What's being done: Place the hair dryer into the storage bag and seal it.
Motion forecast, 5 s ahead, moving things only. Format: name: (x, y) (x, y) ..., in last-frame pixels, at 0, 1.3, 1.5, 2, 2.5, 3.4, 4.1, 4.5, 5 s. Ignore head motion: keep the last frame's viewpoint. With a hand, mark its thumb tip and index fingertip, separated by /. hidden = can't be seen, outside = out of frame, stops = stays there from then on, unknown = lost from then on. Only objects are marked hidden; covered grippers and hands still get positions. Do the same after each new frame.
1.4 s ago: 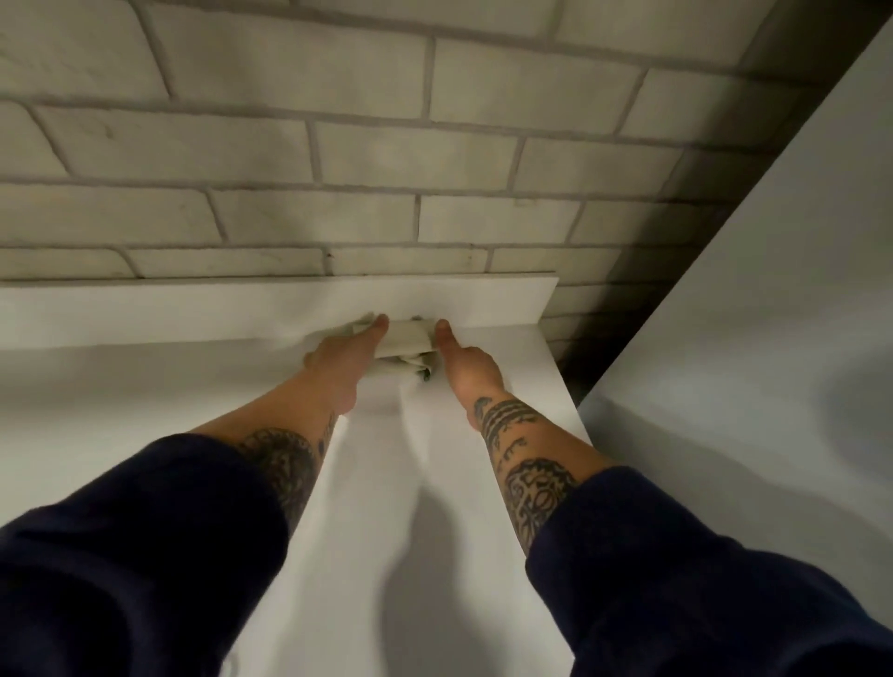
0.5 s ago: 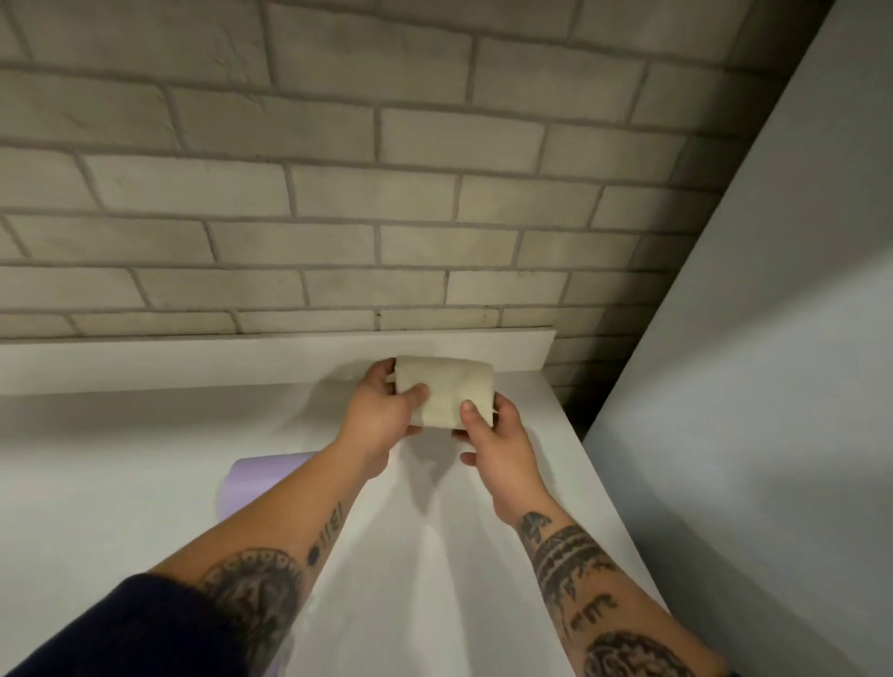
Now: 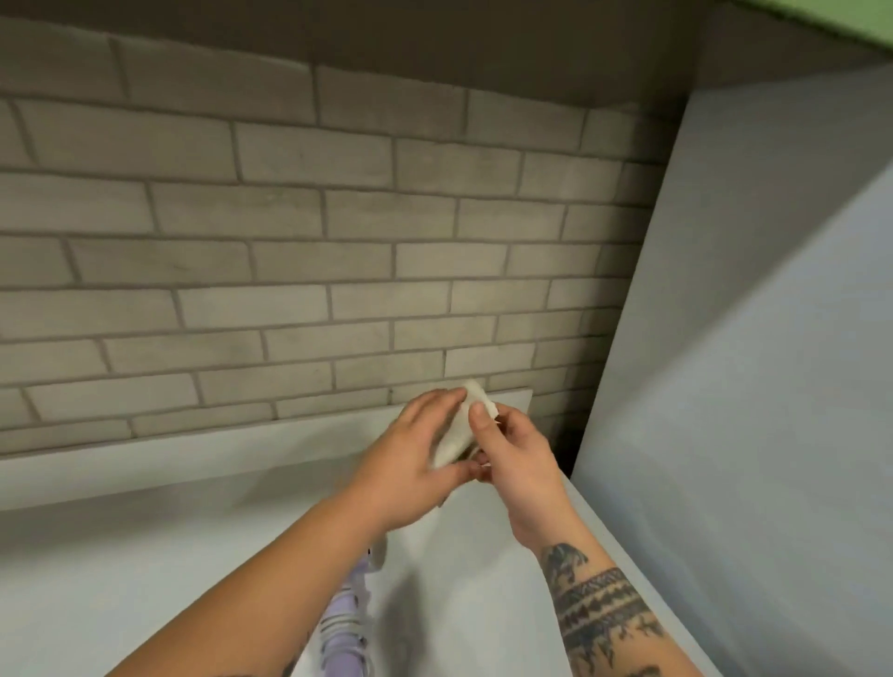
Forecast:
beige zippered storage bag: (465, 424) (422, 490) (451, 492) (524, 470) (531, 465) (524, 490) (533, 487) (541, 507) (534, 496)
left hand: (481, 467)/(463, 388) (367, 452)/(381, 454) (396, 461)/(380, 449) (466, 440)/(461, 429) (427, 433)/(432, 434) (412, 488)/(382, 475) (528, 430)/(510, 393) (484, 422)/(496, 419) (493, 414)/(526, 422)
right hand: (474, 405)/(466, 409) (449, 462)/(463, 457) (472, 478)/(470, 461) (558, 452)/(547, 441) (591, 437)/(577, 424) (608, 446)/(601, 441) (583, 430)/(571, 394) (575, 416)/(574, 410) (552, 422)/(533, 423)

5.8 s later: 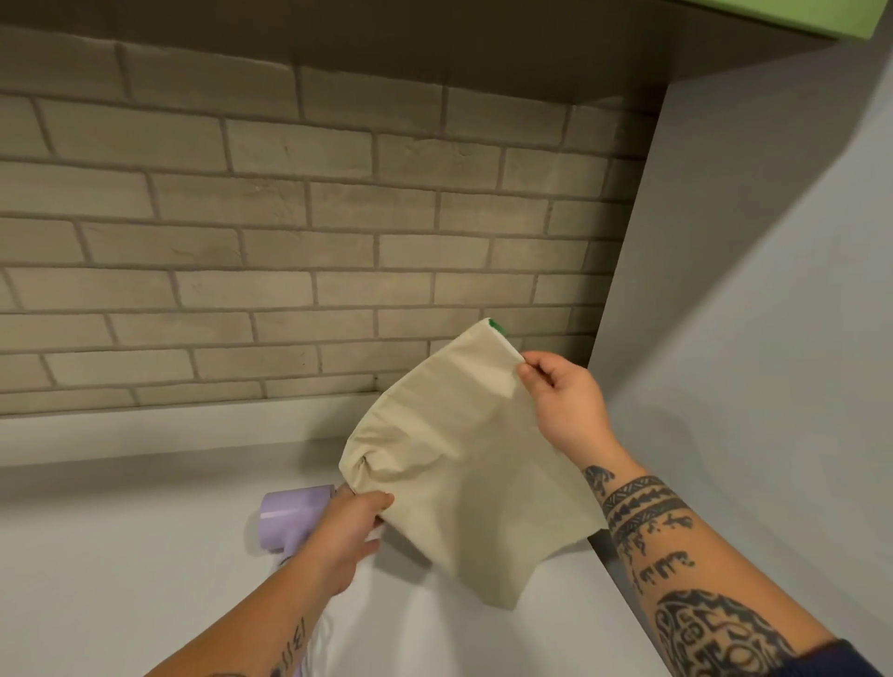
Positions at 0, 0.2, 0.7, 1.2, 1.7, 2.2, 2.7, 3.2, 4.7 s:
beige zippered storage bag: (469, 468) (489, 480) (457, 522) (437, 542) (437, 516) (443, 500) (452, 422) (468, 458) (450, 537)
left hand: (398, 496)/(387, 480) (370, 425)/(355, 393) (418, 400)/(419, 395) (421, 423)/(425, 419) (366, 386)/(372, 388) (313, 387)/(324, 392) (321, 351)/(325, 341) (331, 474)/(340, 480) (384, 580)/(374, 584)
right hand: (523, 363)/(508, 363) (505, 371)/(489, 367) (459, 396)/(451, 383) (430, 414)/(428, 422) (471, 416)/(489, 426) (555, 407)/(566, 425) (596, 355)/(598, 361) (596, 477)/(587, 479) (463, 610)/(471, 601)

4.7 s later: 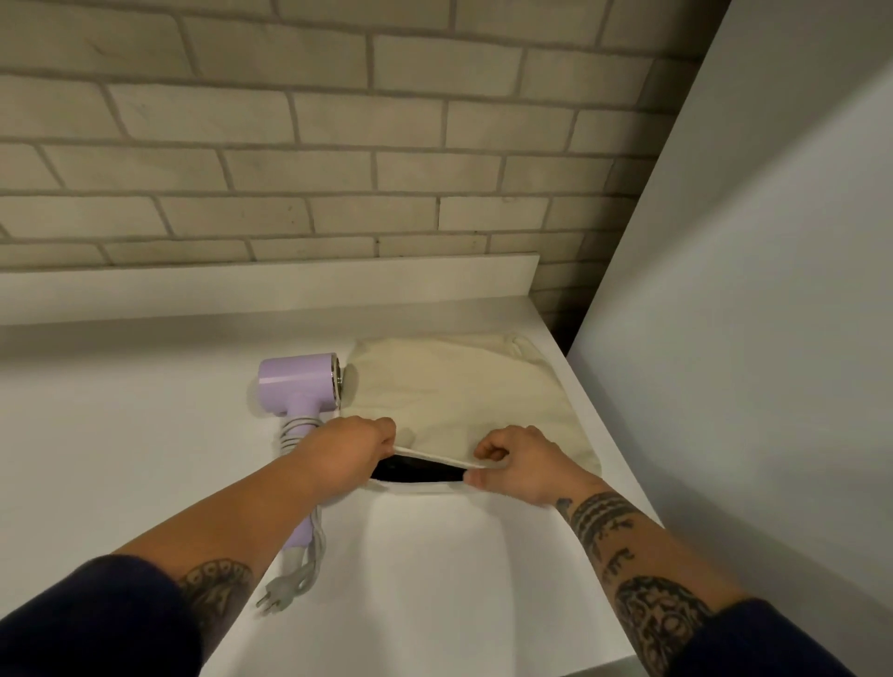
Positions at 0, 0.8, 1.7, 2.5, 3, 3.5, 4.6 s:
beige zippered storage bag: (460, 408) (415, 407) (415, 407) (436, 422) (436, 435) (472, 423) (455, 425)
lavender hair dryer with wrapped cord: (300, 426) (300, 426) (326, 406) (512, 450) (516, 457) (489, 505) (458, 460)
left hand: (390, 443)/(381, 447) (289, 375)/(295, 388) (326, 378)/(331, 380) (379, 490)/(386, 485) (376, 426)/(379, 437) (379, 400)/(385, 408) (374, 484)/(384, 467)
right hand: (470, 473)/(477, 464) (383, 428)/(386, 429) (302, 394)/(326, 384) (499, 446)/(500, 445) (507, 461)/(498, 449) (488, 515)/(478, 505) (468, 424)/(472, 420)

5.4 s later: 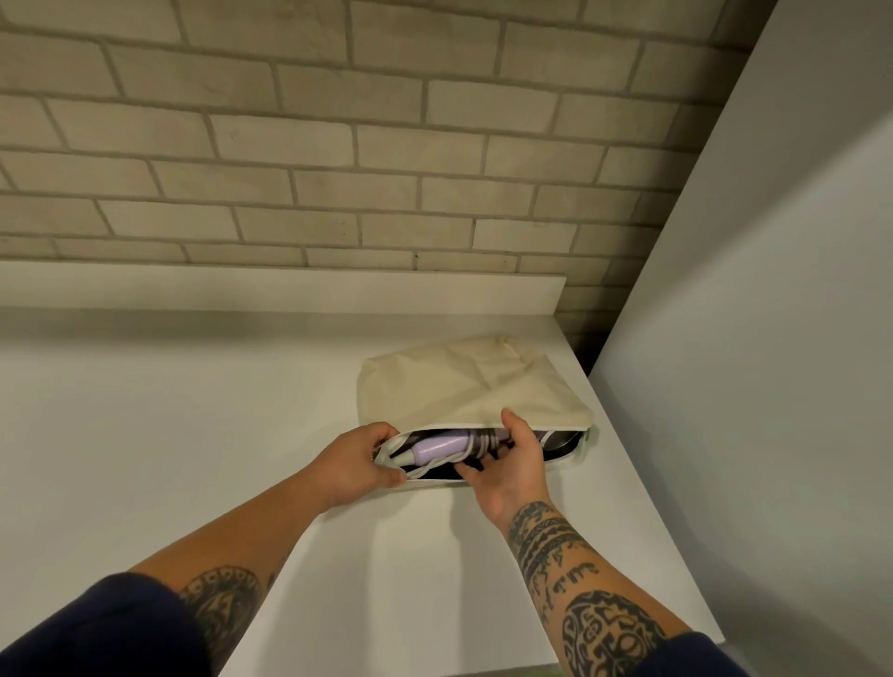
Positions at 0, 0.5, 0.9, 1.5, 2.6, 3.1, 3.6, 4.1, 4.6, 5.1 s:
beige zippered storage bag: (470, 403) (471, 403) (466, 405) (464, 398) (469, 397) (475, 396) (470, 399) (455, 380) (454, 359) (453, 352)
lavender hair dryer with wrapped cord: (463, 444) (454, 455) (446, 449) (414, 441) (411, 447) hidden hidden hidden hidden hidden
left hand: (404, 479)/(400, 456) (390, 487)/(391, 462) (382, 492)/(380, 462) (359, 459)/(367, 434) (377, 441)/(378, 445) (381, 451)/(381, 440) (402, 420)/(385, 433) (368, 376)/(364, 381) (362, 301)/(362, 307) (352, 269)/(328, 276)
right hand: (495, 411)/(484, 417) (499, 442)/(495, 436) (414, 477)/(402, 447) (419, 453)/(418, 441) (417, 449)/(423, 441) (449, 462)/(451, 474) (578, 404)/(564, 442) (563, 375)/(565, 376) (582, 318)/(581, 316) (594, 266)/(591, 284)

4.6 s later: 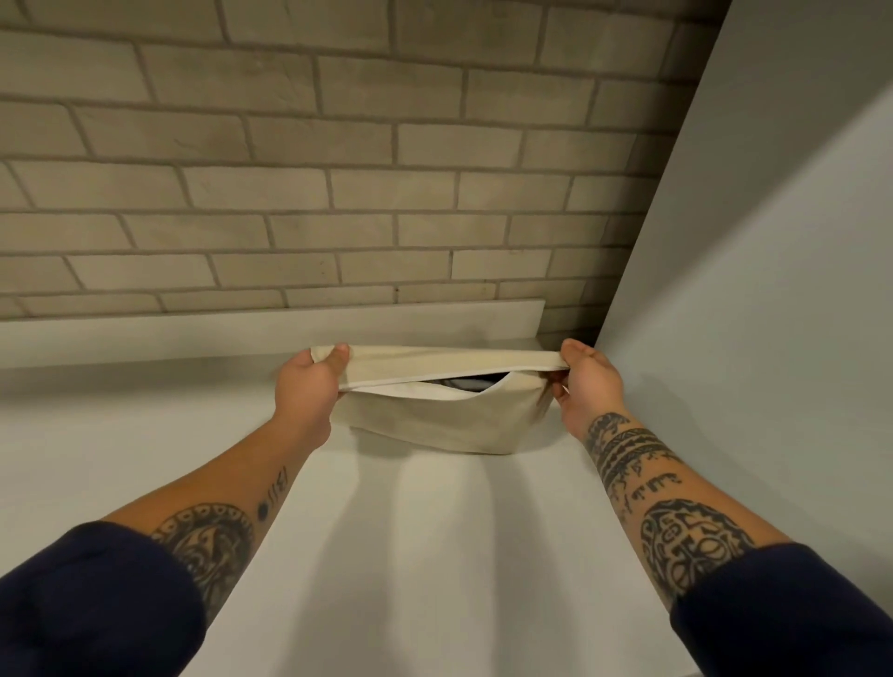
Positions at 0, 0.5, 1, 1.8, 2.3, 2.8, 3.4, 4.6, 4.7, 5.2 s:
beige zippered storage bag: (441, 396) (439, 390) (427, 393) (421, 378) (427, 382) (436, 387) (454, 386) (414, 356) (416, 362) (413, 364)
left hand: (345, 345)/(345, 350) (333, 314)/(310, 321) (300, 316)/(298, 320) (369, 277)/(370, 270) (545, 309)/(527, 306) (519, 314)/(514, 321) (462, 296)/(446, 307) (269, 252)/(279, 267) (275, 256)/(283, 273) (280, 278)/(288, 295)
right hand: (564, 346)/(562, 343) (570, 297)/(569, 314) (545, 326)/(551, 303) (526, 297)/(530, 322) (526, 330)/(513, 317) (522, 328)/(524, 327) (566, 317)/(564, 322) (570, 275)/(569, 278) (568, 280)/(565, 283) (555, 308)/(550, 313)

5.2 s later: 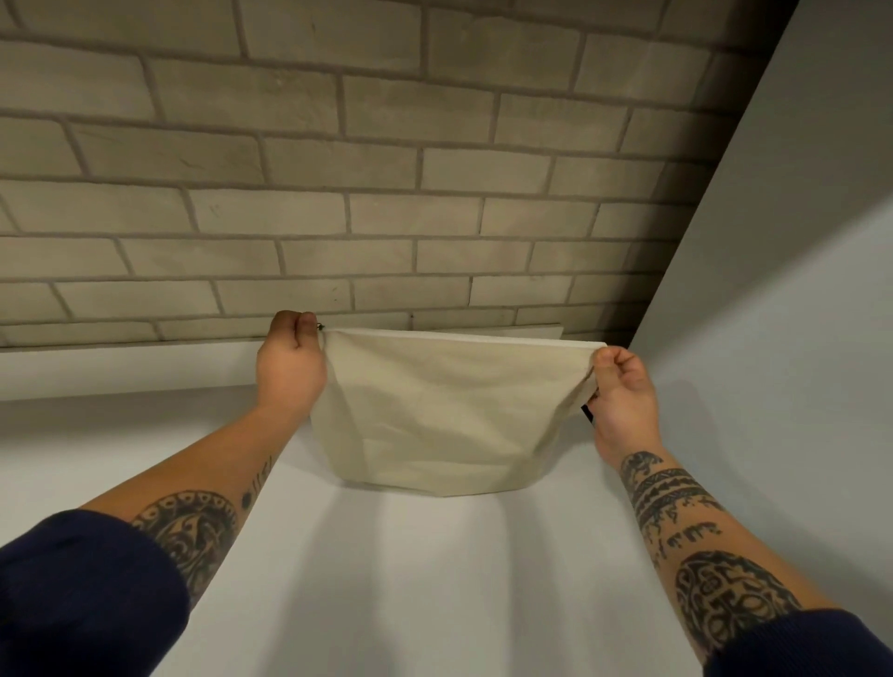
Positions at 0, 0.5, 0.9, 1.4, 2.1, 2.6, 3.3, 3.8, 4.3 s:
beige zippered storage bag: (446, 410) (434, 406) (440, 434) (438, 454) (441, 459) (466, 418) (502, 437) (471, 523) (480, 526)
left hand: (301, 315)/(307, 332) (299, 311)/(307, 330) (369, 387)/(364, 402) (346, 425)/(334, 429) (363, 504)/(360, 435) (384, 402)/(362, 340) (391, 441)/(405, 435) (344, 551)/(361, 572) (456, 569)/(451, 502)
right hand: (599, 350)/(593, 355) (507, 404)/(513, 399) (519, 390)/(523, 410) (517, 400)/(544, 405) (502, 501)/(525, 423) (553, 402)/(541, 400) (598, 408)/(579, 419) (539, 482)/(545, 492) (537, 543)/(533, 478)

